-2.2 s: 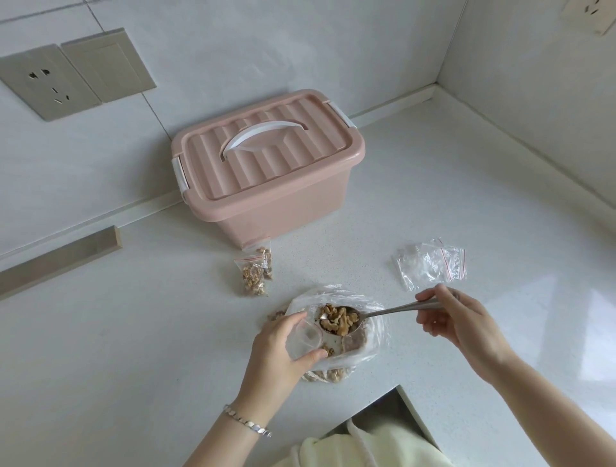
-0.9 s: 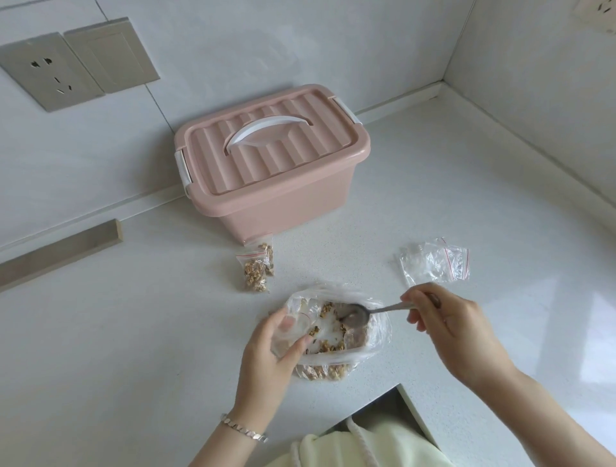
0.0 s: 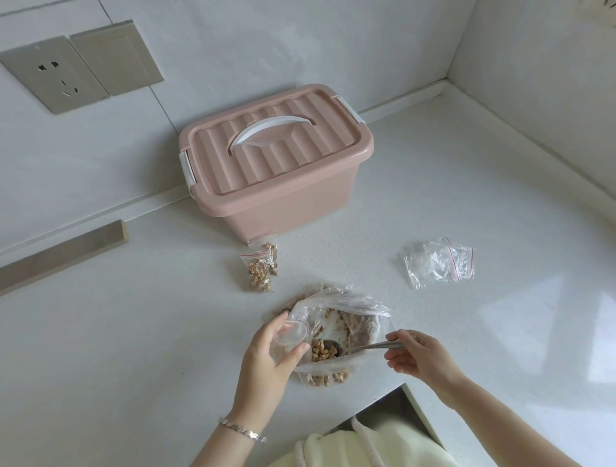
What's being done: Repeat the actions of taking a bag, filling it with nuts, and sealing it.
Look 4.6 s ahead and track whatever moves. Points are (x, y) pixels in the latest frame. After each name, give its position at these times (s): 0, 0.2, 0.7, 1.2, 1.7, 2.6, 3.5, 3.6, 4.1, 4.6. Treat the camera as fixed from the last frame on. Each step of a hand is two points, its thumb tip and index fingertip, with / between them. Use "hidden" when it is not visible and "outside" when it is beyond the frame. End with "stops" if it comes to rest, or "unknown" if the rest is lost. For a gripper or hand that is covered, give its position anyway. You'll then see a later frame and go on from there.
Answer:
metal spoon: (360, 349) (372, 339) (379, 301) (351, 303) (370, 317) (351, 354) (373, 322) (363, 324) (374, 306) (367, 308)
small clear zip bag: (293, 335) (297, 336) (311, 334) (311, 330) (287, 326) (290, 343) (304, 346) (305, 347) (302, 342) (296, 344)
left hand: (306, 347)/(291, 313) (312, 347)/(296, 312) (331, 343)/(314, 305) (332, 336)/(315, 299) (306, 336)/(286, 304) (310, 353)/(283, 316) (322, 356)/(307, 317) (324, 357)/(310, 317) (315, 353)/(303, 321) (311, 354)/(294, 319)
right hand: (395, 333)/(382, 343) (410, 324)/(395, 335) (425, 269)/(410, 289) (368, 289)/(358, 296) (391, 316)/(382, 319) (377, 343)/(363, 350) (422, 296)/(405, 312) (396, 298)/(384, 316) (399, 300)/(391, 310) (380, 313)/(368, 306)

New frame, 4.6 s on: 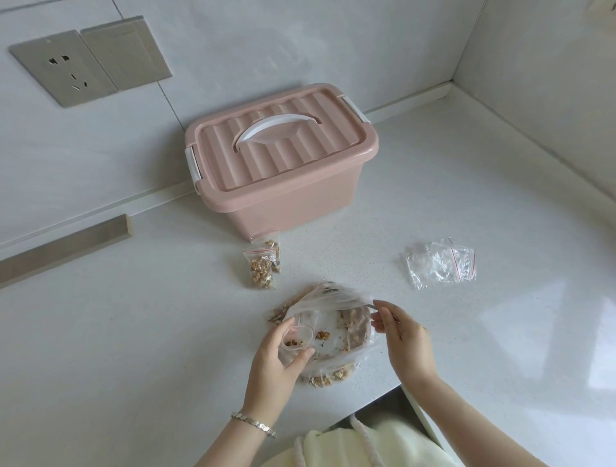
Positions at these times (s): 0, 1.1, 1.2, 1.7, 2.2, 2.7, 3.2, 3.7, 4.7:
metal spoon: (369, 306) (360, 339) (368, 329) (354, 358) (374, 335) (353, 322) (372, 319) (367, 356) (373, 319)
right hand: (381, 311)/(369, 304) (385, 329)/(372, 333) (394, 324)/(381, 326) (382, 341)/(370, 354) (413, 317)/(398, 330) (381, 296)/(371, 316) (392, 306)/(384, 317) (393, 337)/(384, 351) (420, 296)/(404, 313)

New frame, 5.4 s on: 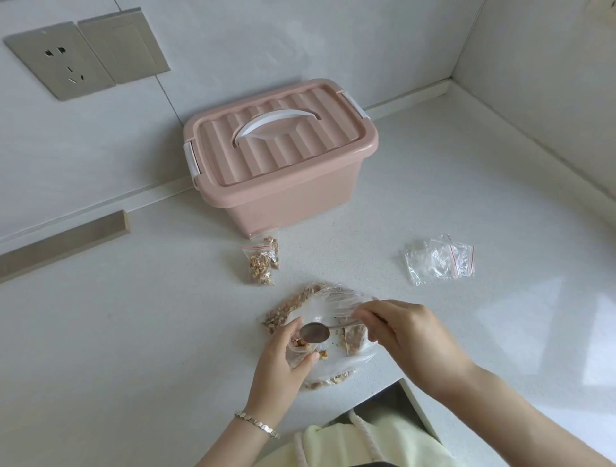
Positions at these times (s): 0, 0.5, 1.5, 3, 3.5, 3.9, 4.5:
metal spoon: (346, 324) (374, 315) (356, 356) (369, 339) (364, 340) (368, 338) (368, 338)
small clear zip bag: (302, 346) (293, 342) (287, 343) (262, 324) (255, 266) (260, 268) (258, 280)
left hand: (317, 353)/(304, 317) (307, 353)/(295, 318) (300, 352)/(287, 320) (280, 329)/(264, 305) (265, 270)/(245, 256) (294, 285)/(287, 256) (336, 299)/(339, 287)
right hand: (360, 313)/(358, 323) (401, 299)/(394, 315) (384, 338)/(372, 355) (392, 328)/(386, 339) (389, 336)/(391, 339) (424, 278)/(434, 271) (421, 279)/(420, 277)

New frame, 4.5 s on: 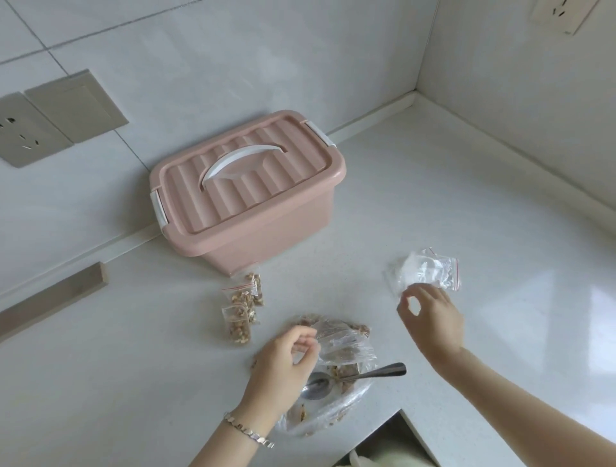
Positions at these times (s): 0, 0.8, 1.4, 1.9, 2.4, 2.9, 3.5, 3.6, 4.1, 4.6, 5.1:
small clear zip bag: (416, 279) (335, 350) (326, 350) (319, 353) (328, 363) (337, 373) (335, 369) (335, 376) (331, 374) (327, 377) (328, 372)
left hand: (318, 341)/(320, 327) (329, 360)/(337, 368) (352, 354)/(345, 360) (338, 358)/(345, 365) (338, 363)/(346, 382) (339, 374)/(341, 387) (338, 373)/(340, 327) (368, 414)/(345, 327) (355, 392)/(334, 341) (354, 400)/(337, 342) (344, 395)/(325, 348)
right hand: (407, 303)/(405, 301) (341, 342)/(340, 313) (337, 356)/(323, 359) (333, 372)/(320, 360) (332, 377)/(319, 373) (342, 373)/(340, 399) (352, 362)/(355, 372) (348, 369)/(350, 377) (347, 367)/(337, 372) (323, 378)/(320, 399) (327, 374)/(320, 393)

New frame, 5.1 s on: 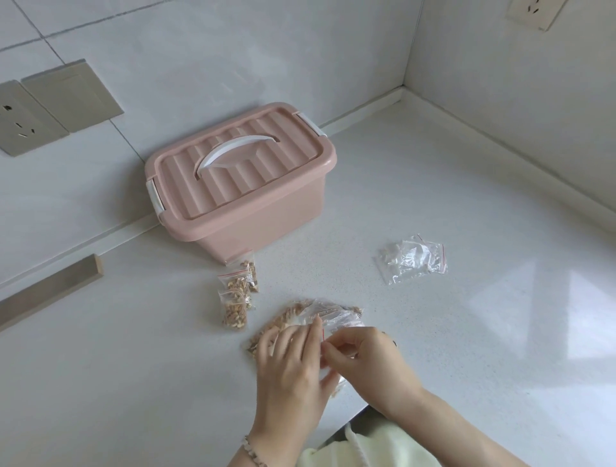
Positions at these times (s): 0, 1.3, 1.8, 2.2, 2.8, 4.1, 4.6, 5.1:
metal spoon: hidden (358, 309) (356, 329) (357, 328) (370, 340) (360, 352) (366, 327) (349, 322)
small clear zip bag: (322, 342) (290, 368) (299, 353) (301, 356) (296, 365) (285, 362) (298, 359) (293, 360)
left hand: (338, 363)/(319, 322) (310, 370)/(299, 355) (319, 358)/(303, 326) (321, 368)/(307, 332) (312, 375)/(302, 339) (299, 369)/(288, 336) (318, 367)/(302, 331) (309, 367)/(294, 338)
right hand: (321, 342)/(315, 360) (380, 309)/(367, 307) (374, 335)/(367, 334) (376, 337)/(367, 333) (399, 335)/(386, 339) (389, 345)/(375, 349) (402, 300)/(389, 315) (371, 311)/(362, 320)

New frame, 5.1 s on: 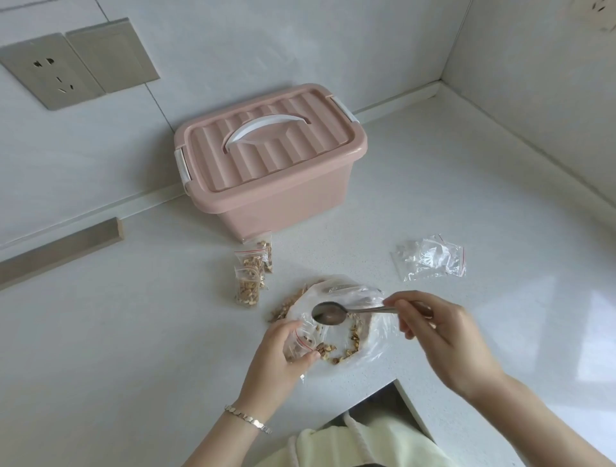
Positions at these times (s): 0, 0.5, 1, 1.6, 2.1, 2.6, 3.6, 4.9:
metal spoon: (368, 310) (362, 325) (376, 340) (361, 367) (383, 317) (341, 327) (396, 293) (411, 275)
large clear plastic bag of nuts: (339, 324) (339, 324) (339, 324) (339, 324) (339, 324) (339, 324) (339, 324) (364, 273)
small clear zip bag: (302, 342) (299, 343) (298, 345) (296, 343) (304, 338) (305, 347) (251, 319) (263, 307)
left hand: (318, 351)/(306, 321) (314, 352)/(302, 320) (314, 352)/(303, 321) (311, 348)/(302, 320) (317, 351)/(308, 317) (324, 354)/(316, 325) (266, 323)/(248, 298) (327, 263)/(326, 276)
right hand: (391, 302)/(381, 310) (390, 334)/(376, 328) (409, 344)/(394, 342) (394, 359)/(380, 366) (427, 301)/(411, 311) (353, 310)/(350, 328) (365, 245)/(377, 278) (334, 287)/(330, 261)

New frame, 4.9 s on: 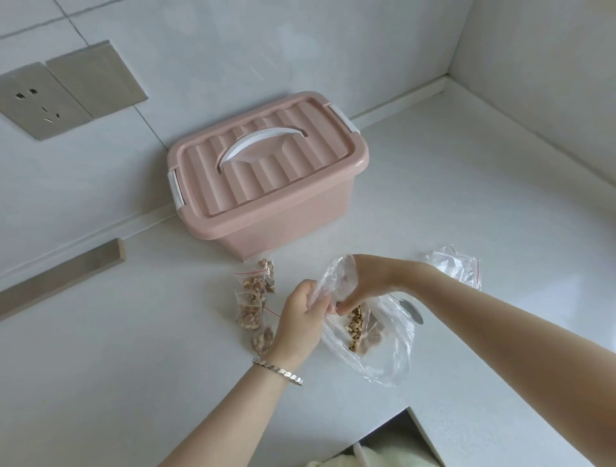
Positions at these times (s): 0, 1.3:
large clear plastic bag of nuts: (364, 323) (351, 330)
left hand: (328, 289)/(328, 304) (333, 301)/(330, 283)
right hand: (337, 314)/(333, 284) (358, 284)/(377, 282)

